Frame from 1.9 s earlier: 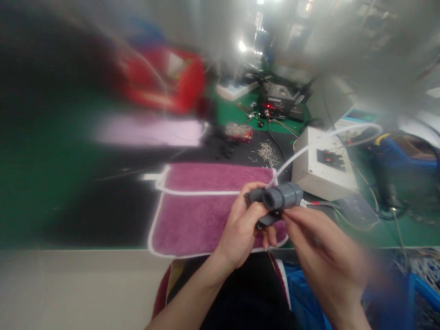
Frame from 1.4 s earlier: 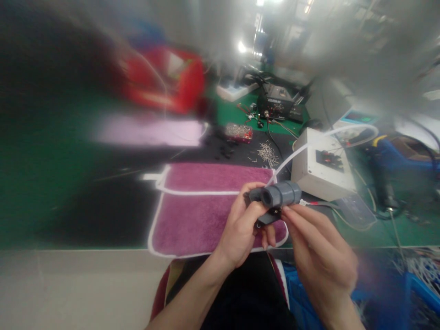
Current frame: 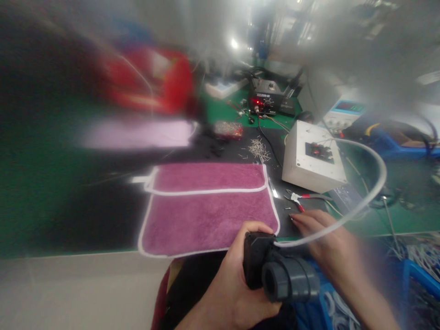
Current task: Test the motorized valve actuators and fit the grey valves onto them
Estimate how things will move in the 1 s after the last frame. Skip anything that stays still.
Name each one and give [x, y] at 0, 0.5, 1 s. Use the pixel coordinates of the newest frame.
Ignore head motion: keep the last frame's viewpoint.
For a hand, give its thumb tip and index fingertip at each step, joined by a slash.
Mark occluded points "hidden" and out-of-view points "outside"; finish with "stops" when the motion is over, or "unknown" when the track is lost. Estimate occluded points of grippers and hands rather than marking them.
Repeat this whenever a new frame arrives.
left hand: [286, 306]/[272, 241] [280, 303]/[269, 240] [286, 315]/[275, 244]
right hand: [301, 225]/[295, 218] [293, 221]/[288, 214] [295, 249]/[297, 260]

